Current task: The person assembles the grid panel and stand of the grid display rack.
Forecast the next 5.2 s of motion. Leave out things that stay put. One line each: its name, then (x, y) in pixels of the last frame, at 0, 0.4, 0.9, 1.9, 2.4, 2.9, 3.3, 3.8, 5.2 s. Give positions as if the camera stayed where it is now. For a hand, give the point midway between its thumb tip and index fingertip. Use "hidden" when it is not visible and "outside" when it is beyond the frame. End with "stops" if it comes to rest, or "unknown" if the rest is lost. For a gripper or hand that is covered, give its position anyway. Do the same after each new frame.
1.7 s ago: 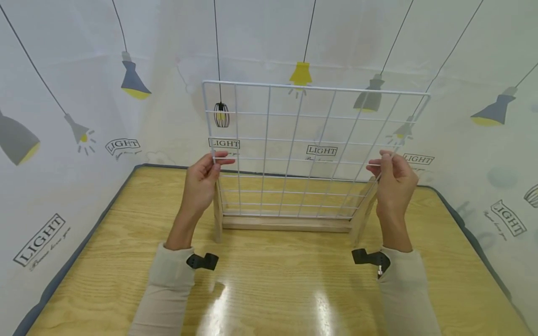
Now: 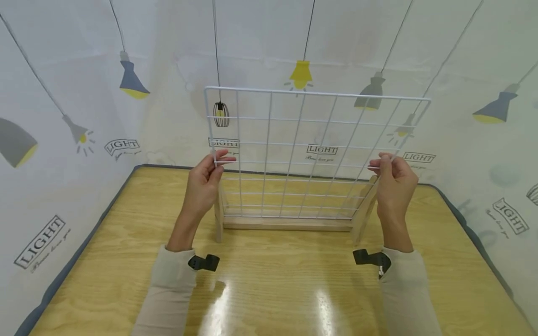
white wire grid panel: (303, 162) (302, 163) (302, 163) (304, 162) (305, 162) (305, 162) (308, 155) (313, 142) (309, 138)
left hand: (229, 159) (229, 160) (229, 159) (229, 159) (228, 159) (227, 161) (225, 167) (224, 172) (223, 173)
right hand: (375, 156) (385, 156) (314, 176) (288, 169) (290, 166) (290, 166) (291, 162) (293, 151) (291, 150)

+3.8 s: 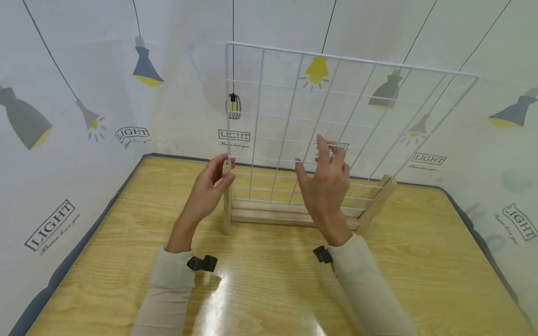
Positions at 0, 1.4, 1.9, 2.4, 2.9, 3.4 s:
white wire grid panel: (328, 139) (324, 135) (322, 142) (320, 149) (320, 154) (318, 157)
right hand: (307, 148) (305, 146) (303, 151) (302, 156) (301, 160) (301, 162)

